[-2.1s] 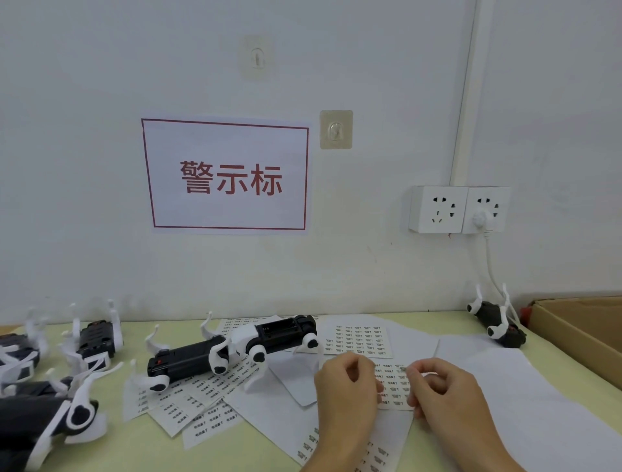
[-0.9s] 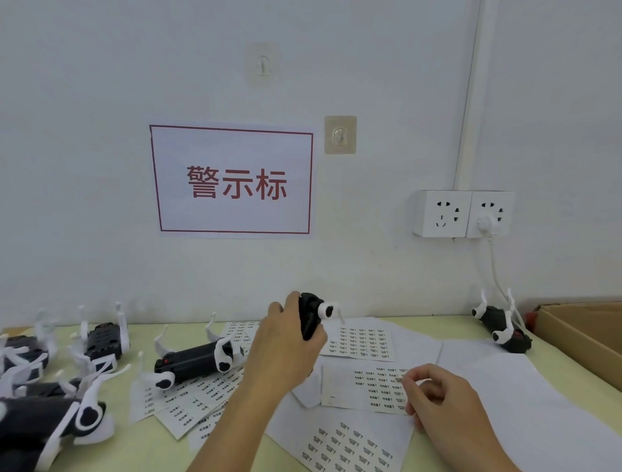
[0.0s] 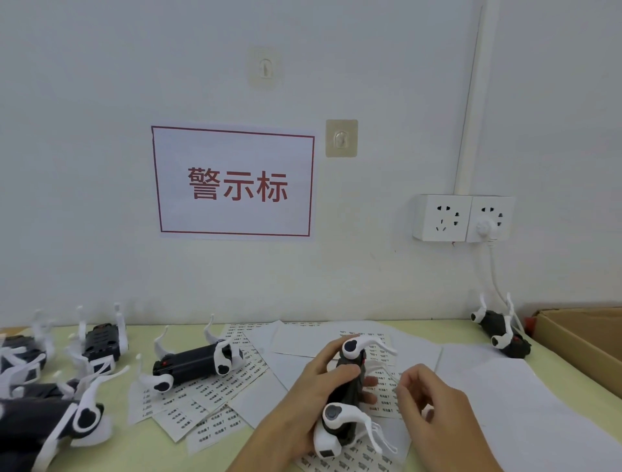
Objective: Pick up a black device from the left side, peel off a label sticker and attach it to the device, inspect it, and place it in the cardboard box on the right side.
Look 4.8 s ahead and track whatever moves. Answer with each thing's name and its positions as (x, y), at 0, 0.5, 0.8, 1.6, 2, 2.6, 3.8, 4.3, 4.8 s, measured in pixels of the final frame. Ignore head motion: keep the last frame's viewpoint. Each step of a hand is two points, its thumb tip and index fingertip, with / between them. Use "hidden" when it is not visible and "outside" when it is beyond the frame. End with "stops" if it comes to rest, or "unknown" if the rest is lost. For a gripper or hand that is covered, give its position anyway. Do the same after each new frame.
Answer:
black and white robot dog toy: (346, 391) (329, 394) (327, 394) (323, 394) (325, 394) (327, 395) stops
small white label sticker: (395, 389) (383, 372) (369, 361) (353, 363) (350, 368) stops
left hand: (361, 371)/(368, 341) (363, 376)/(364, 342) (358, 371)/(362, 340) (346, 385)/(366, 347) (350, 387)/(369, 347) (356, 387)/(367, 345) (351, 391)/(364, 345) (356, 386)/(363, 343) (360, 377)/(362, 344)
right hand: (396, 395)/(400, 406) (384, 374)/(390, 388) (370, 351)/(378, 364) (348, 354)/(362, 364) (349, 355)/(360, 370) (349, 358)/(362, 371) (352, 357)/(362, 372) (349, 359)/(359, 372) (348, 360)/(356, 374)

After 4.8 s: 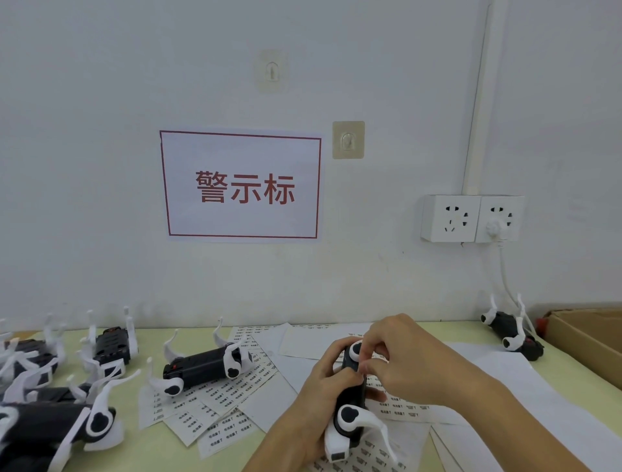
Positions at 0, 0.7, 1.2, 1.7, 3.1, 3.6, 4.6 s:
left hand: (372, 380)/(372, 347) (368, 382)/(371, 348) (367, 382)/(370, 347) (368, 374)/(371, 346) (361, 378)/(372, 347) (362, 388)/(377, 350) (357, 384)/(380, 347)
right hand: (359, 363)/(367, 377) (353, 355)/(355, 358) (350, 353)/(367, 353) (355, 359)/(355, 331) (355, 383)/(350, 359) (356, 372)/(352, 359) (368, 374)/(354, 360)

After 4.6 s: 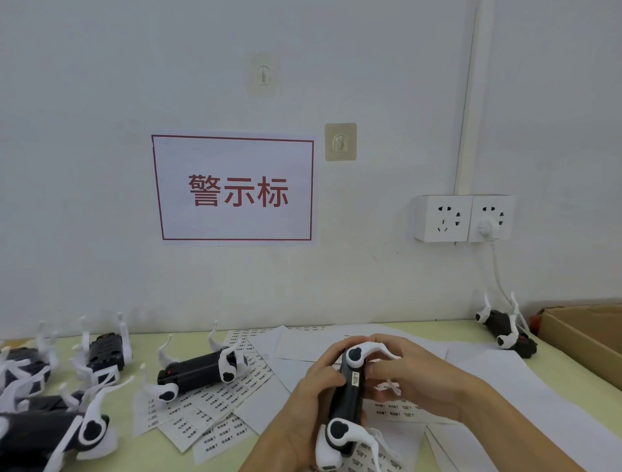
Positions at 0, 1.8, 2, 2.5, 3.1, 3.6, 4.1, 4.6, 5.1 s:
black and white robot dog toy: (346, 400) (355, 367) (356, 346) (347, 340) (353, 340) (363, 344) (360, 341) (339, 343) (341, 348)
small white label sticker: (356, 379) (367, 352) (371, 335) (360, 337) (370, 336) (383, 338) (374, 336) (363, 341) (352, 346)
left hand: (352, 386)/(374, 348) (351, 371)/(360, 344) (329, 345)/(333, 339) (307, 340)/(325, 335) (305, 334)/(324, 334) (329, 343)/(339, 336) (315, 336)/(327, 331) (367, 341)/(351, 336) (330, 339)/(350, 329)
right hand: (363, 376)/(349, 362) (368, 327)/(351, 330) (379, 320)/(369, 318) (375, 329)/(368, 316) (378, 321)/(368, 312) (391, 328)/(374, 327) (383, 327)/(376, 333) (357, 332)/(356, 323) (362, 332)/(361, 322)

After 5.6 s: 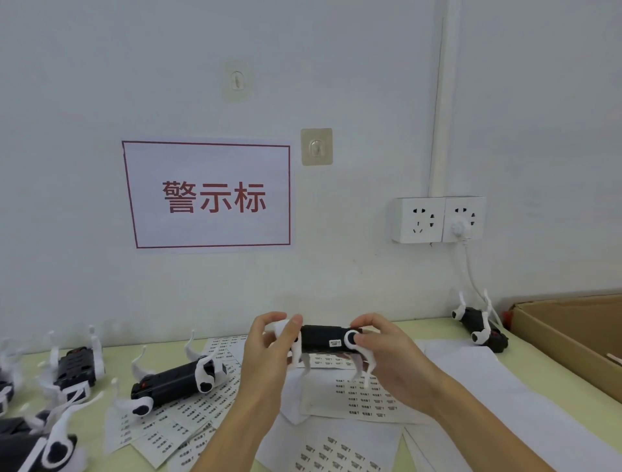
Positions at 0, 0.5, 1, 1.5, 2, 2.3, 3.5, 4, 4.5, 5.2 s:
black and white robot dog toy: (322, 340) (385, 335) outside outside outside outside hidden hidden hidden hidden
black and white robot dog toy: (173, 383) (173, 383) (173, 383) (173, 383) (173, 383) (173, 383) (173, 383) (173, 383) (173, 383) (198, 318)
left hand: (299, 313)/(292, 315) (346, 309)/(340, 291) (584, 428)/(598, 414) outside outside/(613, 466) outside/(613, 465) (581, 414)/(604, 419) (411, 309)/(428, 317) (221, 374)/(223, 319) (227, 327)/(204, 293)
right hand: (346, 348)/(348, 331) (388, 344)/(384, 340) outside outside outside outside outside/(611, 313) (478, 450)/(449, 426) (489, 446)/(460, 421) (493, 427)/(461, 443)

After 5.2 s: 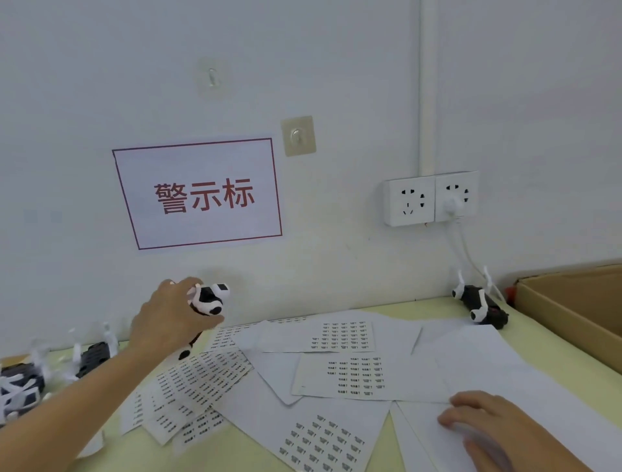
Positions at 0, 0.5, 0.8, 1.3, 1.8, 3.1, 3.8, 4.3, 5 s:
black and white robot dog toy: (197, 311) (307, 303) (309, 325) (281, 333) (288, 341) (207, 355) stops
white sheet of label stickers: (367, 377) (367, 377) (367, 377) (367, 377) (367, 377) (374, 376) (358, 373) (349, 369) (346, 373)
left hand: (223, 318)/(201, 288) (308, 301)/(284, 285) (292, 308)/(287, 308) (253, 331)/(251, 334) (282, 349)/(301, 308) (386, 382)/(376, 378) (367, 367)/(366, 368) (338, 355)/(337, 345) (337, 358)/(333, 352)
right hand: (464, 403)/(439, 418) (465, 398)/(445, 434) (438, 448)/(449, 448) outside/(450, 448) (455, 435)/(447, 443) (475, 436)/(452, 420) (369, 364)/(376, 387) (340, 362)/(334, 351) (338, 362)/(329, 352)

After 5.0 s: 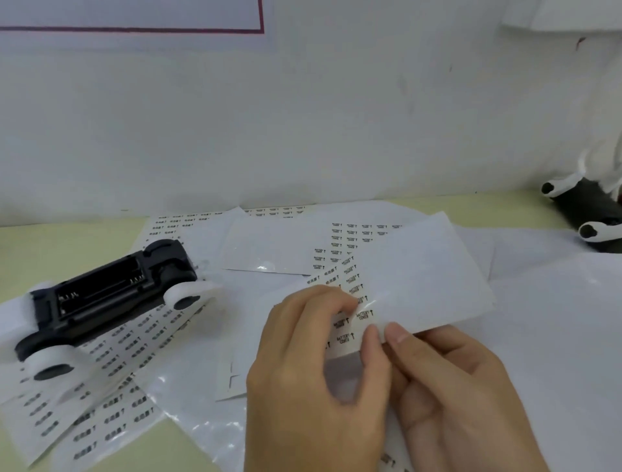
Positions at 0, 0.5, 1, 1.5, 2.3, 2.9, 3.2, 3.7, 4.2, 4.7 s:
white sheet of label stickers: (360, 297) (375, 301) (381, 301) (392, 279) (407, 288) (406, 288) stops
left hand: (382, 327)/(367, 305) (385, 324)/(384, 293) (387, 322)/(389, 300) (376, 317)/(389, 307) (396, 323)/(396, 325) (394, 329)/(400, 321) (386, 326)/(389, 325) (389, 328)/(398, 321) (384, 327)/(398, 325) (380, 321)/(393, 334)
right hand: (391, 348)/(368, 321) (395, 333)/(401, 341) (399, 337)/(385, 325) (386, 321)/(383, 339) (389, 335)/(385, 331) (386, 334)/(383, 328) (382, 338)/(385, 339) (384, 335)/(387, 325) (387, 333)/(384, 351) (388, 331)/(389, 334)

